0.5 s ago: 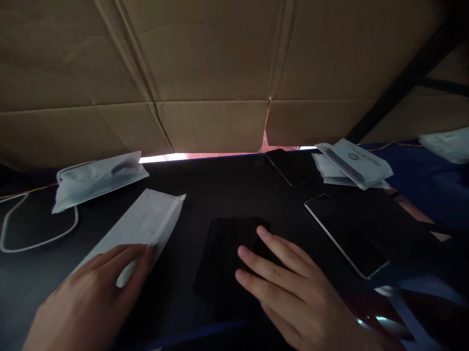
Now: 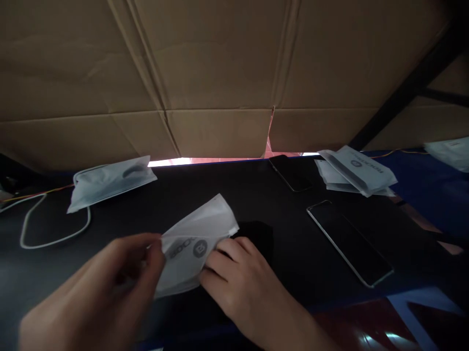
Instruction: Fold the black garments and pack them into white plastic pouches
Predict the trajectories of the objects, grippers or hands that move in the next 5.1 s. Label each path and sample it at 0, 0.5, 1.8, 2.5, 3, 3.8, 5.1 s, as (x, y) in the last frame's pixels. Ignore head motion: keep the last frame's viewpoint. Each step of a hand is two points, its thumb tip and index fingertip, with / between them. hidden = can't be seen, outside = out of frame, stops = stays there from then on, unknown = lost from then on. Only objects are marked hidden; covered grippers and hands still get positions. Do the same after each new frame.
black garment: (248, 255) (235, 270) (234, 261) (213, 270) (217, 268) (199, 288) (192, 274)
frosted white zip pouch with barcode: (187, 253) (186, 246) (203, 267) (208, 276) (205, 272) (188, 283) (190, 270)
right hand: (211, 274)/(205, 287) (235, 308)/(225, 269) (193, 307)/(182, 289) (207, 281)/(192, 253) (197, 311)/(177, 290) (219, 298)/(218, 314) (216, 332)/(225, 344)

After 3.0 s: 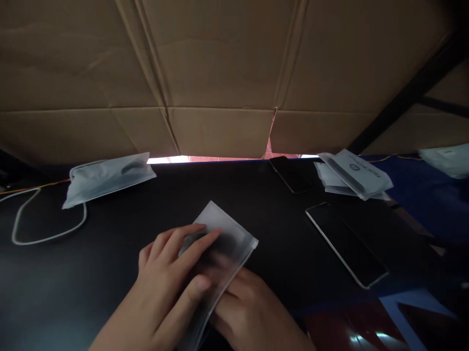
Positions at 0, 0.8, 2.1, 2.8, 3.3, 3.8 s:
black garment: (216, 268) (198, 288) (191, 275) (129, 258) (176, 253) (210, 249)
frosted white zip pouch with barcode: (205, 273) (188, 284) (189, 270) (112, 263) (167, 260) (205, 259)
left hand: (199, 277)/(217, 236) (232, 217)/(231, 227) (200, 192)/(200, 203) (248, 275)/(242, 231) unknown
right hand: (197, 312)/(177, 291) (218, 299)/(217, 315) (214, 333)/(224, 345) (261, 261)/(254, 230) (264, 262)/(257, 232) (264, 261)/(257, 233)

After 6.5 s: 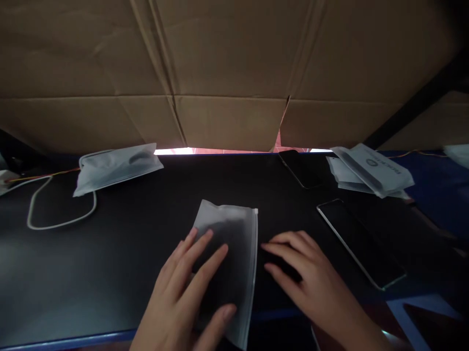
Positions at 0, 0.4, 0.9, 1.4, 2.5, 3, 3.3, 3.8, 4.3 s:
black garment: (220, 273) (224, 269) (265, 253) (270, 258) (238, 245) (234, 254) (237, 258) (241, 267) (238, 257)
frosted white zip pouch with barcode: (216, 273) (226, 266) (165, 257) (114, 246) stops
left hand: (221, 297)/(225, 254) (225, 295)/(224, 243) (177, 276)/(183, 239) (197, 278)/(205, 239) unknown
right hand: (269, 261)/(257, 243) (234, 286)/(219, 272) (288, 253)/(272, 243) (292, 251)/(283, 231) (301, 245)/(290, 235) (310, 250)/(304, 249) unknown

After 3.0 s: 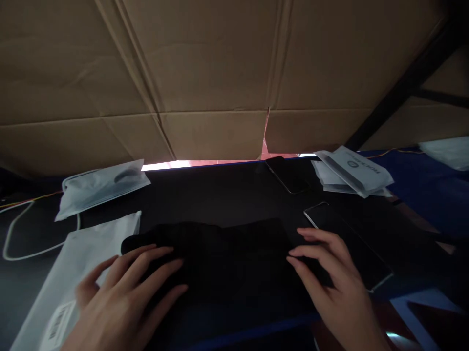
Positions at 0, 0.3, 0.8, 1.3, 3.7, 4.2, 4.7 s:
black garment: (220, 268) (223, 273) (228, 282) (225, 271) (222, 281) (217, 279) (244, 274)

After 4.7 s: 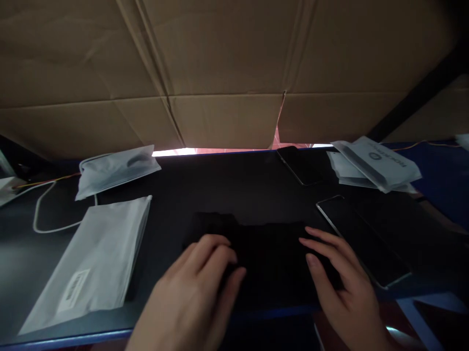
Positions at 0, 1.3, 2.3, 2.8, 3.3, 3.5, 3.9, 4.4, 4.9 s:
black garment: (253, 261) (247, 255) (254, 263) (257, 255) (258, 257) (258, 254) (252, 278) (259, 275) (238, 268)
frosted white zip pouch with barcode: (95, 261) (95, 261) (95, 261) (180, 261) (189, 266) (192, 263) (190, 258) (192, 278) (188, 269)
right hand: (310, 256)/(299, 243) (293, 257)/(288, 229) (287, 269)/(279, 233) (237, 300)/(213, 275) (218, 308)/(205, 307) (221, 309)/(207, 313) (263, 319)/(240, 294) (277, 264)/(268, 247) (244, 280)/(222, 273)

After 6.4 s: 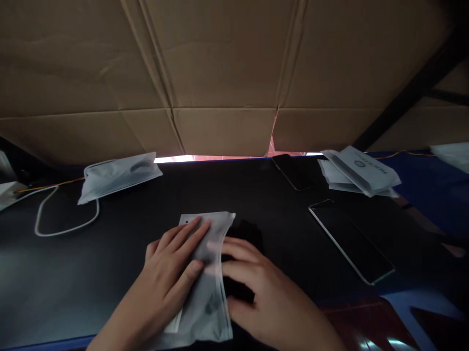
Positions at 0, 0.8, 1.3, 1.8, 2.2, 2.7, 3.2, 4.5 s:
black garment: (229, 278) (221, 274) (208, 277) (206, 280) (213, 280) (209, 279) (212, 275) (206, 272)
frosted white zip pouch with barcode: (194, 281) (199, 279) (205, 280) (196, 280) (207, 280) (202, 281) (209, 278) (206, 266)
left hand: (197, 260)/(209, 227) (218, 326)/(210, 228) outside/(219, 236) (205, 288)/(208, 231) (217, 328)/(214, 233) (223, 295)/(209, 228) (214, 280)/(210, 231) (216, 196)/(216, 211)
right hand: (224, 293)/(199, 278) (215, 306)/(212, 320) (193, 297)/(177, 269) (244, 280)/(238, 246) (218, 283)/(206, 251) (246, 299)/(232, 258) (227, 313)/(217, 273) (227, 281)/(234, 299)

